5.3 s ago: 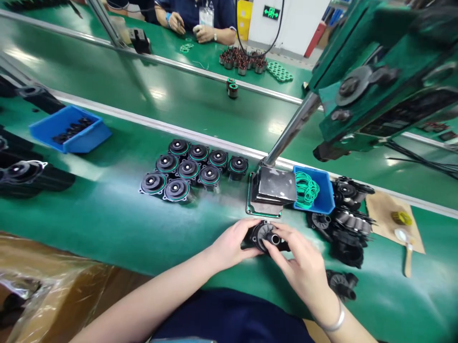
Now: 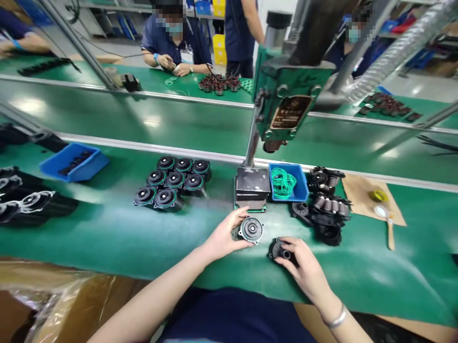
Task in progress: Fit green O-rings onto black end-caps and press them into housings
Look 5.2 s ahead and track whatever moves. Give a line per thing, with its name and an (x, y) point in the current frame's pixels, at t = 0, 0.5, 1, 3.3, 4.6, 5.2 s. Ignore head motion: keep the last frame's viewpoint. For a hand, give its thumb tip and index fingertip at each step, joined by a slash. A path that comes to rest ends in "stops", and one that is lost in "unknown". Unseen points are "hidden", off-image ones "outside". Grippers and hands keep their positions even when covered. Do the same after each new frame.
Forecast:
press lever with red knob: (351, 59) hidden hidden hidden (391, 13) (391, 13)
black housing with green O-ring: (250, 231) (245, 234) (245, 235) (253, 174) outside hidden
black end-cap with spout: (282, 252) (262, 233) (262, 234) (260, 166) outside hidden
black housing with green O-ring: (194, 184) (194, 184) (194, 184) (194, 184) (217, 213) (249, 232)
black end-cap with spout: (328, 233) (328, 233) (328, 233) (328, 233) (328, 233) (280, 239)
left hand: (254, 246)/(249, 209) (253, 249)/(251, 219) (252, 249)/(251, 217) (268, 183)/(262, 158) (222, 217)/(224, 190) (249, 246)/(245, 208)
right hand: (278, 259)/(281, 251) (254, 233)/(257, 225) (250, 235)/(252, 226) unknown

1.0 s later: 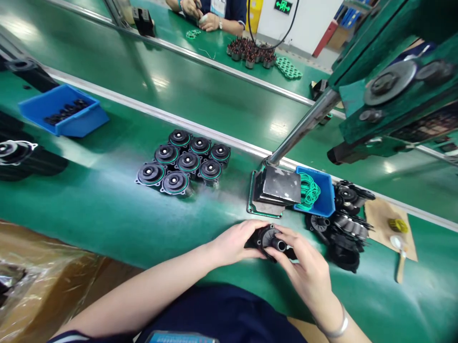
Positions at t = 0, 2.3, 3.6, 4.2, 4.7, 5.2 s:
black housing with green O-ring: (255, 240) (281, 176) outside hidden hidden hidden
black end-cap with spout: (274, 242) (289, 168) outside hidden hidden hidden
black housing with green O-ring: (210, 172) (210, 172) (233, 212) (265, 240) (261, 240) (255, 241)
black end-cap with spout: (345, 256) (345, 256) (345, 256) (296, 253) (287, 243) (272, 241)
left hand: (267, 261)/(271, 225) (310, 195)/(309, 163) (238, 218)/(247, 189) (263, 256)/(266, 213) (265, 259)/(266, 225) (267, 260)/(267, 226)

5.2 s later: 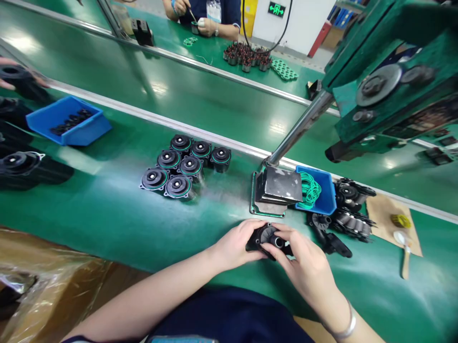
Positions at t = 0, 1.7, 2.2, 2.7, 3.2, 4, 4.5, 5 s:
black housing with green O-ring: (256, 240) (314, 184) (314, 181) (310, 182) (308, 181) (316, 188) (369, 342) hidden
black end-cap with spout: (273, 240) (299, 171) (298, 167) (293, 171) (292, 169) (297, 171) (305, 251) hidden
left hand: (268, 259)/(267, 225) (306, 194)/(305, 164) (304, 191)/(306, 159) (299, 189)/(302, 159) (295, 190)/(299, 160) (302, 192)/(305, 159) (329, 310)/(358, 288) (235, 155)/(233, 135)

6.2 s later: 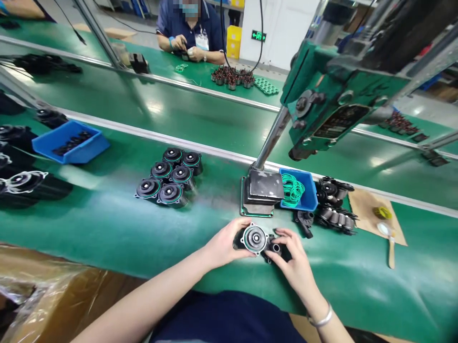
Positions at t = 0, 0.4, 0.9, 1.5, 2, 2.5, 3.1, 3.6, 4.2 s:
black housing with green O-ring: (254, 239) (249, 239) (245, 240) (251, 243) (275, 177) (276, 177) (278, 178) (354, 291) outside
black end-cap with spout: (276, 250) (267, 239) (257, 237) (264, 241) (285, 169) (286, 171) (291, 170) (356, 269) outside
left hand: (255, 259)/(252, 222) (255, 258)/(254, 225) (256, 258)/(254, 224) (257, 248)/(264, 224) (282, 189)/(279, 161) (280, 189)/(277, 161) (282, 189)/(277, 160) (297, 260)/(320, 251) (264, 244)/(272, 228)
right hand: (270, 250)/(275, 245) (270, 244)/(272, 235) (255, 243)/(256, 233) (295, 227)/(297, 213) unknown

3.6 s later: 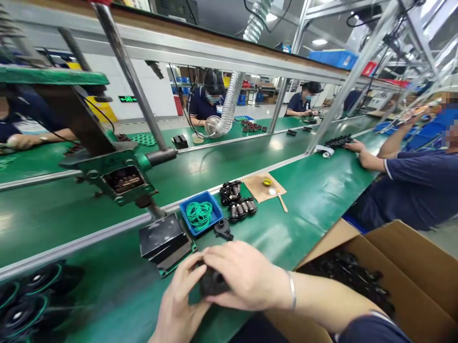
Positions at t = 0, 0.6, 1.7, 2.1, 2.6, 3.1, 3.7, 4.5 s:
black housing with green O-ring: (213, 282) (317, 183) hidden hidden hidden hidden hidden hidden
black end-cap with spout: (206, 265) (322, 180) hidden hidden hidden hidden hidden hidden
black housing with green O-ring: outside outside (150, 311) (174, 295) (164, 305) (164, 305) (165, 305) (140, 244)
black end-cap with spout: (223, 230) (223, 230) (215, 264) (194, 272) (183, 284) (185, 284) (184, 285) (154, 227)
left hand: (202, 286)/(198, 267) (189, 293)/(186, 270) (154, 328)/(138, 291) (187, 306)/(172, 277) (184, 305)/(170, 278) (183, 307)/(169, 277) (183, 306)/(169, 279) (154, 252)/(141, 226)
right hand: (210, 293)/(208, 255) (286, 185)/(290, 179) (207, 272)/(210, 264) (186, 276)/(187, 267) (173, 296)/(169, 286) (174, 296)/(170, 284) (173, 297)/(170, 286) outside

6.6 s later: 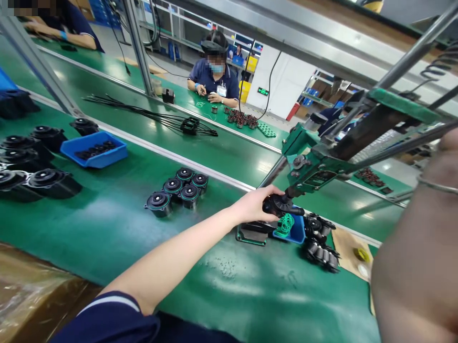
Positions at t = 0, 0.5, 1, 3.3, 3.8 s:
black housing with green O-ring: (273, 210) (272, 211) (262, 206) outside outside
black end-cap with spout: (280, 203) (279, 205) (270, 202) outside outside

